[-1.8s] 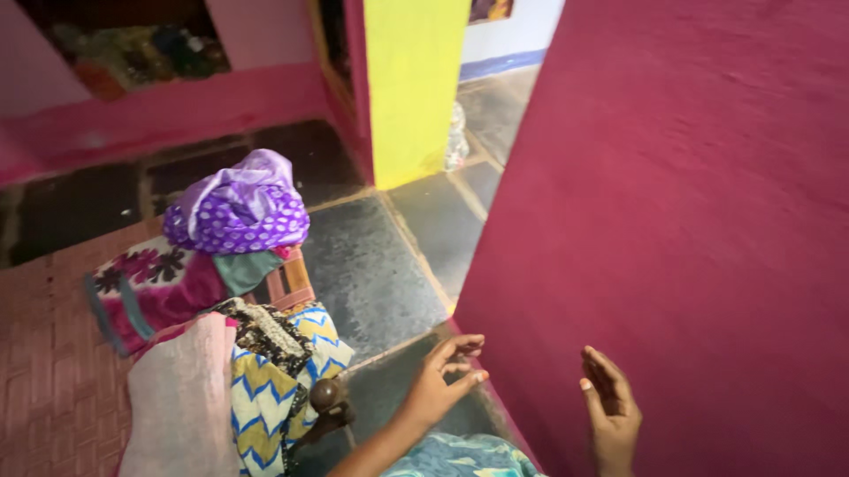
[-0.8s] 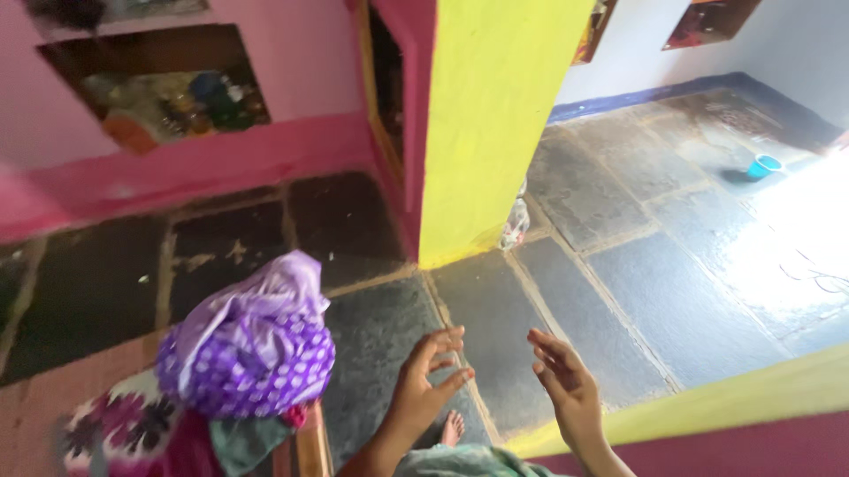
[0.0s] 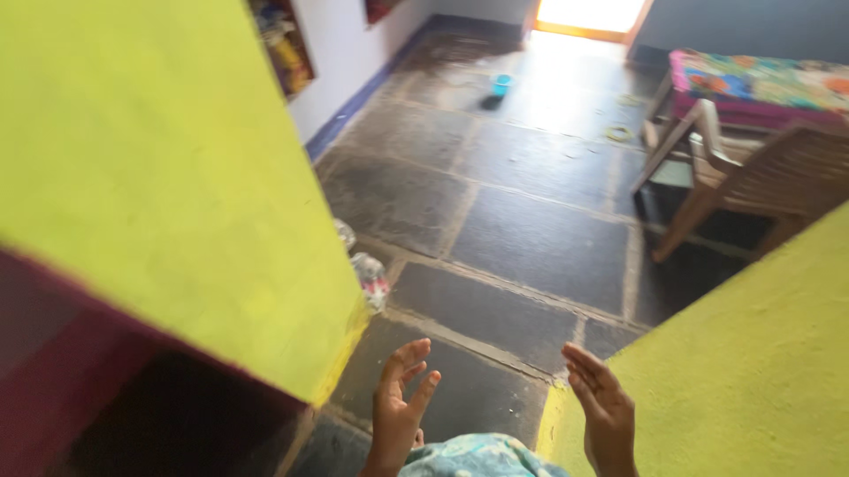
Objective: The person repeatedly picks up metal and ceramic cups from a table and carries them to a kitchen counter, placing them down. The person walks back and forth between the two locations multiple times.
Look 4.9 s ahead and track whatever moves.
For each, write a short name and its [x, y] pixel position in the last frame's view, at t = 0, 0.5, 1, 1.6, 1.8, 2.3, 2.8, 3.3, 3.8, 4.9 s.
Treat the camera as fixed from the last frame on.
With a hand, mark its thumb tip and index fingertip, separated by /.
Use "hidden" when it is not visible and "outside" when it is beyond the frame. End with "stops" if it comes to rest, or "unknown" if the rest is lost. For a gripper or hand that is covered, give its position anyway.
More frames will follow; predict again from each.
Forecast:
white ceramic cup: hidden hidden [740, 86] [740, 86] [740, 86] [740, 86] [740, 86] [740, 86] [740, 86] [711, 99]
left hand: [435, 376]/[425, 346] [466, 261]/[466, 244] [529, 159]/[531, 145] [548, 75]/[551, 69] [558, 53]/[561, 47] [611, 1]/outside outside outside outside outside
right hand: [572, 382]/[573, 354] [551, 288]/[554, 272] [609, 178]/[616, 169] [598, 86]/[599, 79] [595, 62]/[595, 57] [649, 16]/[651, 12] outside outside outside [736, 33]/[742, 36]

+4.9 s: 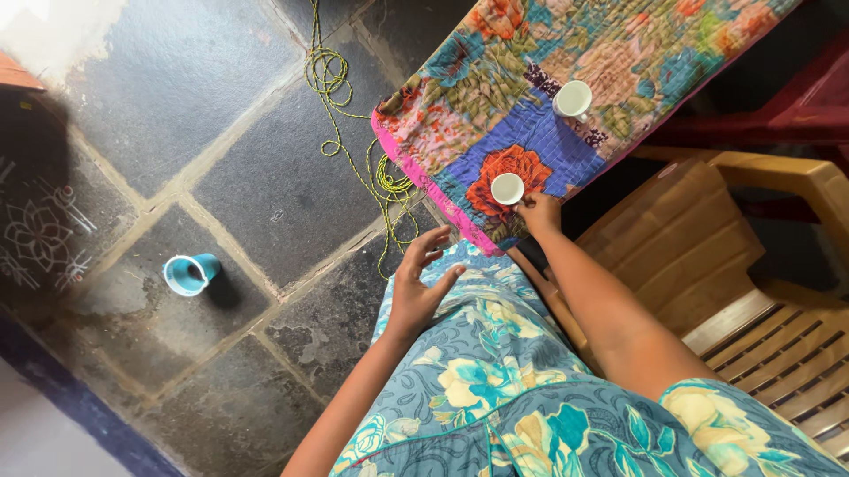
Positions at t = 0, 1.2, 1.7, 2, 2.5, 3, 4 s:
white ceramic cup: [507, 189] [610, 299] [684, 465] outside outside outside outside
left hand: [464, 269]/[447, 227] [698, 453]/[762, 404] outside outside outside outside outside
right hand: [510, 205]/[519, 198] [732, 451]/[744, 435] outside outside outside outside outside

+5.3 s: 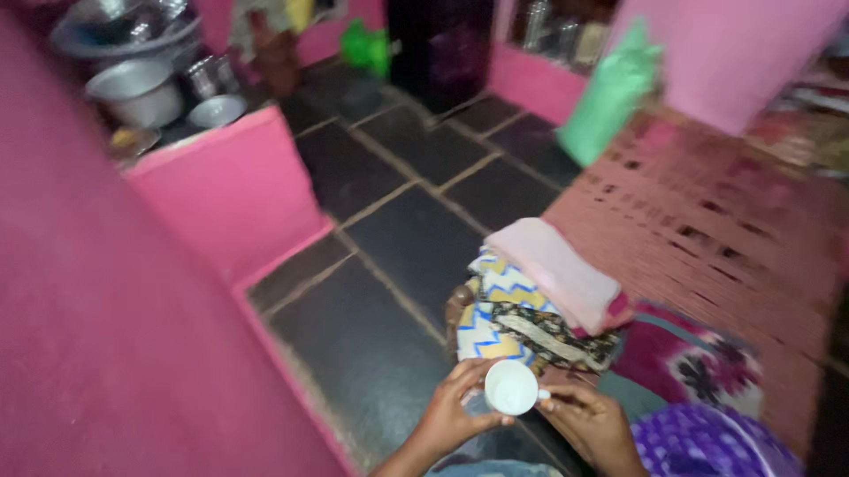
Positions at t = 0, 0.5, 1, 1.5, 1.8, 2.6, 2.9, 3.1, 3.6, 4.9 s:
white ceramic cup: [511, 387] [341, 280] [234, 173] [183, 107] [127, 84] [47, 65] [74, 29] [71, 10] [48, 6] [40, 87]
left hand: [510, 423]/[502, 362] [332, 298]/[323, 257] [225, 179]/[206, 155] [181, 111]/[161, 92] [124, 88]/[100, 73] [37, 75]/[13, 66] [22, 85]/[10, 84] [1, 71]/outside [12, 90]/outside outside
right hand: [548, 408]/[543, 393] [383, 284]/[377, 276] [270, 176]/[268, 175] [222, 114]/[217, 113] [172, 97]/[168, 98] [75, 72]/[76, 73] [83, 33]/[88, 33] [74, 11]/[80, 8] [59, 11]/[57, 7] [69, 98]/[71, 101]

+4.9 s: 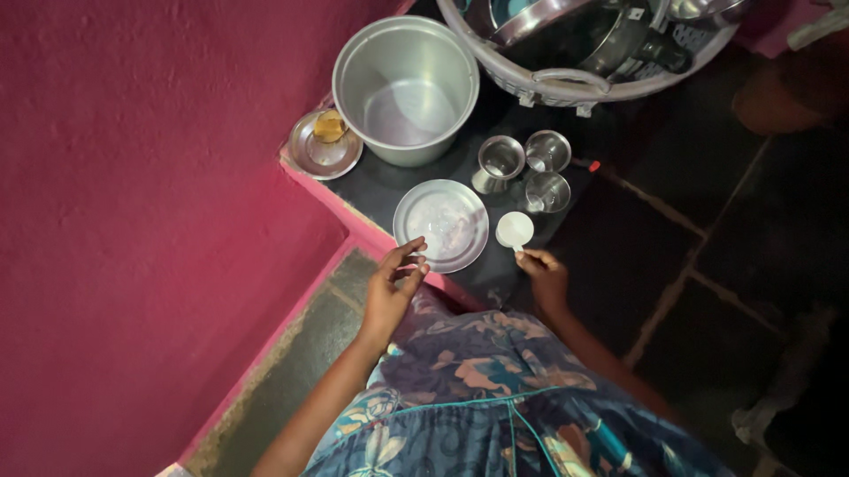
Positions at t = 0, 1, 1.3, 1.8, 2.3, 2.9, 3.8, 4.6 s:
white ceramic cup: [515, 231] outside hidden hidden hidden hidden hidden hidden
left hand: [425, 268]/[421, 241] outside outside outside outside outside outside outside
right hand: [518, 256]/[519, 252] outside outside outside outside outside outside outside

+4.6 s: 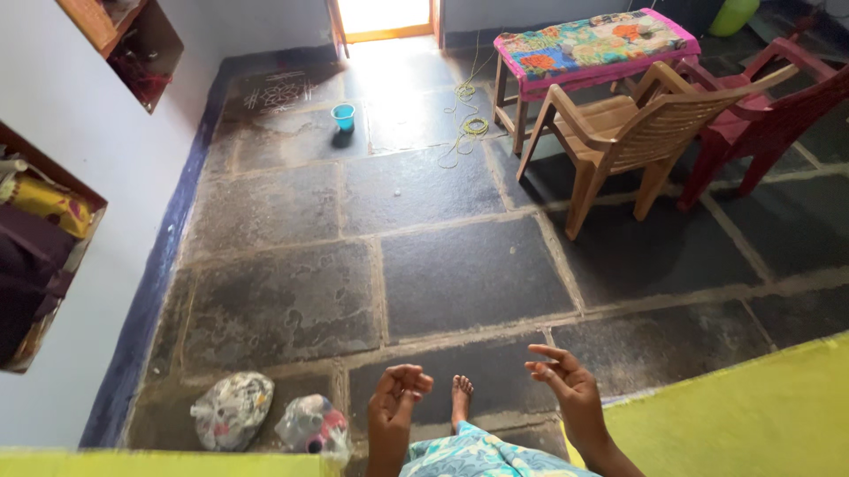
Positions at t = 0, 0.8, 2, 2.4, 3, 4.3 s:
white ceramic cup: hidden [603, 32] [603, 32] [603, 32] [603, 32] [578, 49]
left hand: [410, 389]/[417, 371] [411, 150]/[413, 145] outside outside outside outside
right hand: [540, 367]/[535, 352] [505, 121]/[502, 115] outside outside outside outside

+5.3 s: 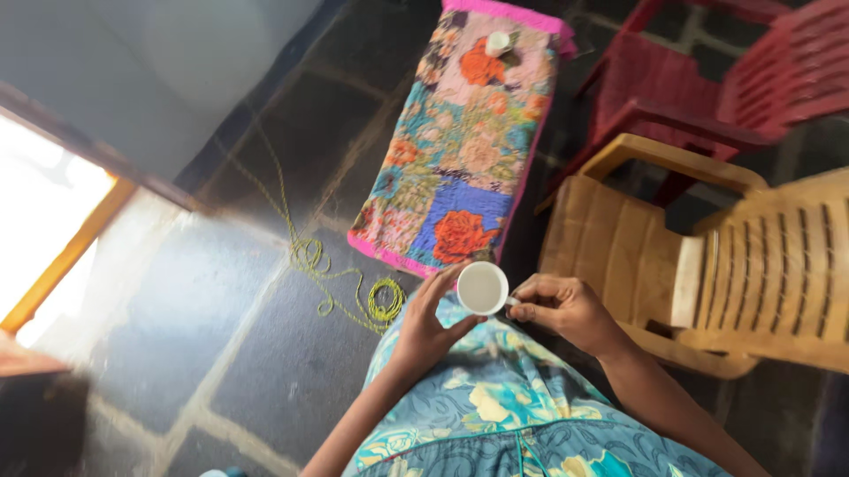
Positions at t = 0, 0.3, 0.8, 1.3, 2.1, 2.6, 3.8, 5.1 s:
white ceramic cup: [483, 288] [576, 326] [719, 459] outside outside outside outside outside
left hand: [483, 320]/[466, 264] [619, 385]/[622, 323] outside outside outside outside outside outside
right hand: [517, 313]/[513, 308] [647, 384]/[647, 379] outside outside outside outside outside outside

